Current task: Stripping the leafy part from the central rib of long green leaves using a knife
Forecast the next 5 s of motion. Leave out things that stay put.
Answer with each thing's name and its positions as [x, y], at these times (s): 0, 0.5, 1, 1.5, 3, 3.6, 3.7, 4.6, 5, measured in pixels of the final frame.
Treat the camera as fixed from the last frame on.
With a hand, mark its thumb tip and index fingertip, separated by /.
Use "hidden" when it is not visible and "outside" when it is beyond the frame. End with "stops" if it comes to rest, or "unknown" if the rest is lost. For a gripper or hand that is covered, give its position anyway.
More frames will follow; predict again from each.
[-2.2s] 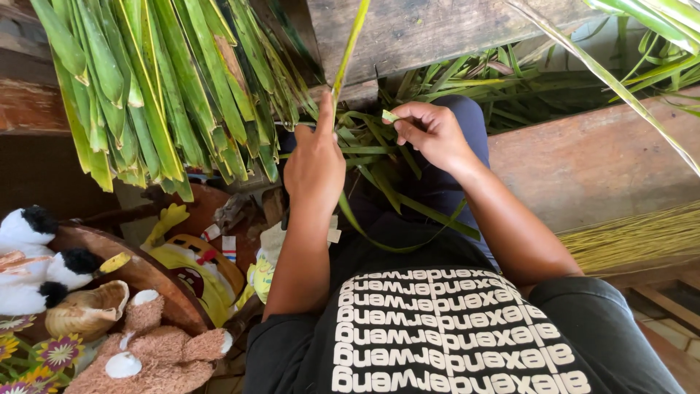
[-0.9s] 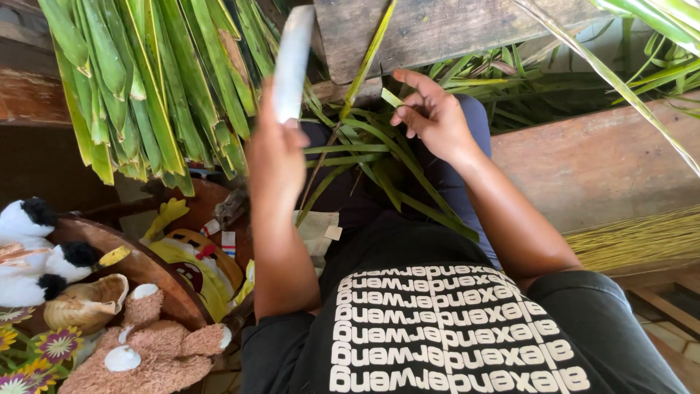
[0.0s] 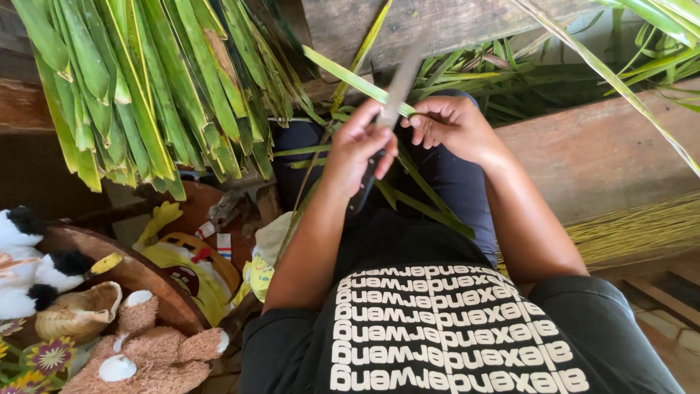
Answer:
black-handled knife: [386, 123] [357, 103] [399, 125] [409, 133] [399, 126] [362, 99] [366, 99] [370, 94] [390, 107]
long green leaf with central rib: [394, 103] [378, 96] [367, 80] [377, 79] [376, 83] [364, 75] [364, 71] [369, 74] [382, 79]
left hand: [386, 131]/[384, 93] [364, 111]/[354, 67] [401, 134]/[401, 93] [406, 146]/[405, 100] [400, 135]/[399, 95] [367, 108]/[351, 71] [373, 110]/[355, 71] [377, 109]/[358, 72] [394, 120]/[380, 84]
right hand: [415, 121]/[413, 127] [422, 124]/[416, 127] [418, 119]/[416, 125] [426, 116]/[421, 116] [417, 117]/[412, 114] [413, 118]/[406, 111] [413, 114]/[408, 103] [426, 123]/[423, 118] [404, 101]/[400, 100]

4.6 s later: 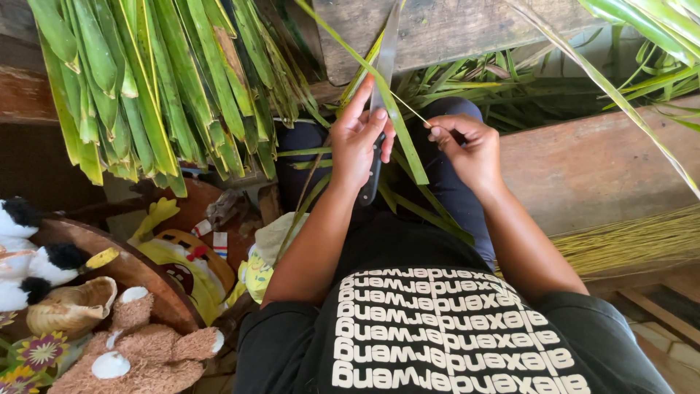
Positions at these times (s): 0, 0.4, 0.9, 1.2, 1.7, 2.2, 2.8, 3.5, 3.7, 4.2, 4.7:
black-handled knife: [378, 98] [397, 112] [375, 95] [382, 99] [354, 87] [352, 86] [335, 85] [335, 90] [402, 118] [397, 112] [375, 101]
long green leaf with central rib: [377, 79] [390, 84] [372, 78] [378, 80] [358, 82] [358, 85] [363, 86] [387, 102] [389, 93] [379, 108] [392, 115]
left hand: [384, 113]/[367, 76] [401, 126]/[388, 89] [380, 108]/[362, 73] [386, 117]/[372, 82] [358, 103]/[343, 66] [358, 103]/[342, 66] [343, 91]/[320, 54] [339, 93]/[317, 58] [405, 130]/[388, 84] [399, 129]/[392, 94] [379, 119]/[381, 93]
right hand: [432, 129]/[429, 124] [411, 107]/[407, 106] [414, 124]/[410, 121] [391, 102]/[388, 98] [390, 112]/[386, 109] [389, 109]/[383, 102] [398, 105]/[395, 101] [420, 125]/[416, 123] [418, 119]/[414, 114] [413, 124]/[409, 122] [413, 135]/[410, 125]

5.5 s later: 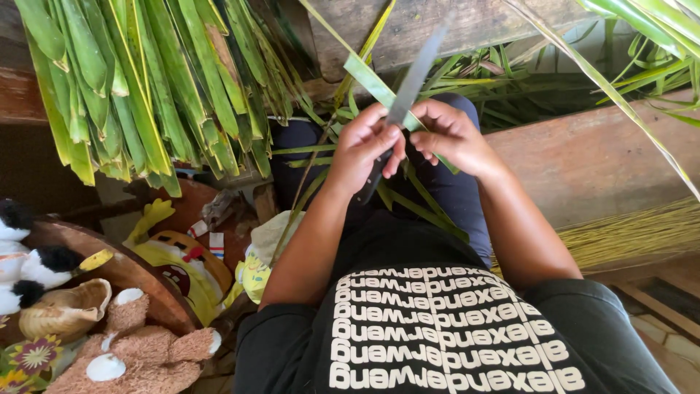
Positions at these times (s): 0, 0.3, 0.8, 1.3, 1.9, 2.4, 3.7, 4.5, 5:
black-handled knife: [397, 115] [354, 93] [407, 130] [405, 130] [402, 127] [400, 128] [363, 94] [368, 97] [389, 115]
long green leaf with central rib: [383, 93] [366, 95] [375, 71] [381, 78] [381, 83] [377, 79] [377, 92] [420, 82] [445, 111]
left hand: [395, 129]/[399, 102] [360, 106]/[354, 77] [402, 145]/[404, 95] [400, 142]/[403, 99] [399, 134]/[402, 101] [399, 137]/[397, 103] [365, 105]/[351, 73] [372, 116]/[348, 69] [385, 133]/[382, 97]
right hand: [413, 140]/[404, 125] [414, 122]/[418, 99] [421, 110]/[420, 123] [417, 105]/[422, 121] [415, 111]/[414, 127] [416, 115]/[417, 138] [432, 129]/[424, 124] [426, 119]/[419, 115] [409, 109]/[414, 106]

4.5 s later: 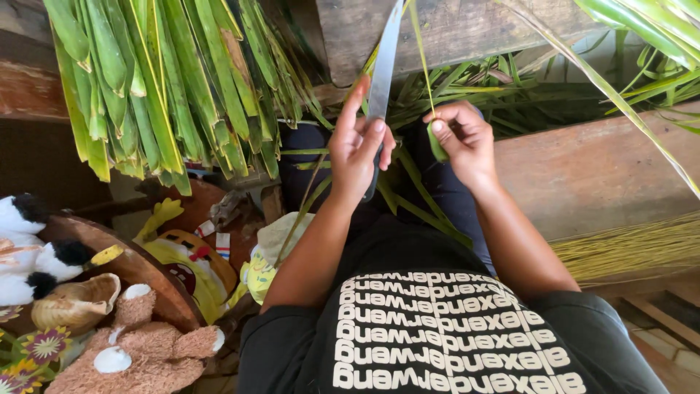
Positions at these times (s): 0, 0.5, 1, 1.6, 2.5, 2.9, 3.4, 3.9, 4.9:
black-handled knife: [377, 101] [398, 119] [382, 105] [403, 122] [374, 92] [374, 93] [411, 127] [411, 131] [379, 104]
long green leaf with central rib: [429, 88] [453, 116] [412, 114] [413, 118] [416, 132] [424, 134] [427, 121] [428, 123] [414, 132]
left hand: [381, 120]/[359, 73] [392, 137]/[391, 102] [381, 122]/[378, 89] [398, 136]/[397, 96] [374, 113]/[360, 73] [367, 108]/[364, 78] [409, 139]/[389, 87] [408, 141]/[384, 86] [381, 118]/[369, 79]
right hand: [433, 124]/[427, 121] [417, 114]/[422, 111] [431, 113]/[427, 99] [414, 126]/[410, 130] [431, 145]/[421, 144] [431, 140]/[425, 144] [430, 130]/[426, 133] [424, 128]/[421, 134] [423, 141]/[413, 135]

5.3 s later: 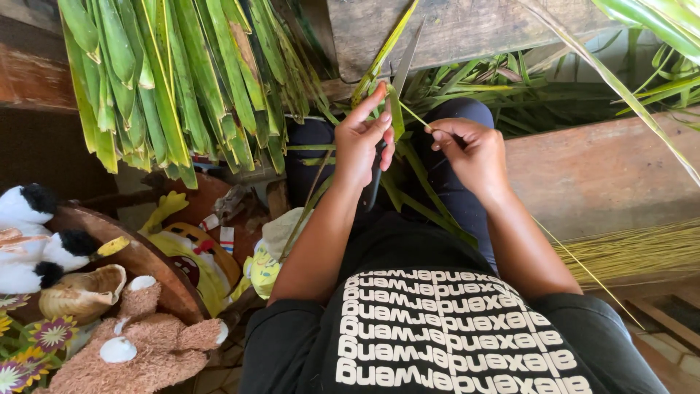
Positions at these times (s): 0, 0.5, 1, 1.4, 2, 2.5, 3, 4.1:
black-handled knife: [393, 104] [390, 121] [408, 121] [405, 131] [430, 131] [433, 137] [419, 127] [354, 97]
long green leaf with central rib: [432, 129] [539, 145] [527, 166] [511, 163] [477, 149] [455, 133] [454, 135] [473, 145]
left hand: [388, 114]/[381, 82] [388, 120]/[391, 96] [396, 134]/[388, 98] [398, 148]/[382, 94] [426, 145]/[426, 102] [429, 152]/[431, 104] [418, 142]/[416, 93] [358, 106]/[339, 67]
right hand: [438, 135]/[430, 130] [494, 119]/[484, 119] [470, 120]/[464, 112] [460, 124]/[452, 115] [441, 125]/[437, 125] [444, 125]/[441, 133] [439, 126]/[435, 127] [458, 135]/[451, 129]

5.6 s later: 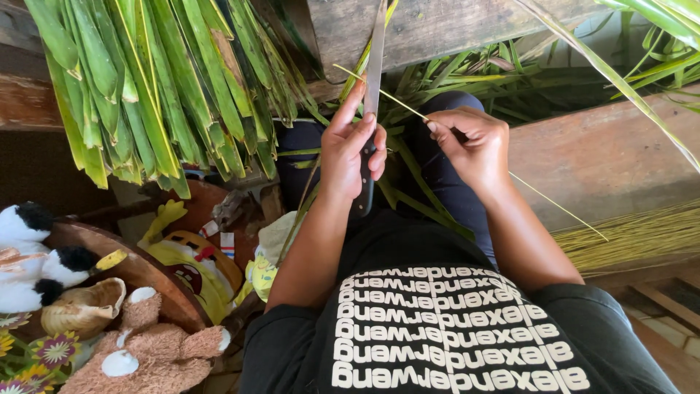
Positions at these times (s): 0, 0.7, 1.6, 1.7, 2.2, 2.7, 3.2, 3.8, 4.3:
black-handled knife: [371, 104] [413, 124] [418, 131] [410, 126] [403, 127] [348, 101] [420, 135] [401, 122] [391, 119]
long green leaf with central rib: [454, 137] [440, 122] [417, 114] [412, 108] [416, 114] [423, 118] [416, 111] [411, 110] [404, 109]
left hand: [371, 118]/[358, 80] [410, 143]/[405, 96] [416, 147]/[414, 102] [407, 142]/[406, 99] [404, 142]/[399, 95] [352, 110]/[330, 69] [419, 152]/[416, 103] [401, 136]/[396, 93] [393, 131]/[386, 88]

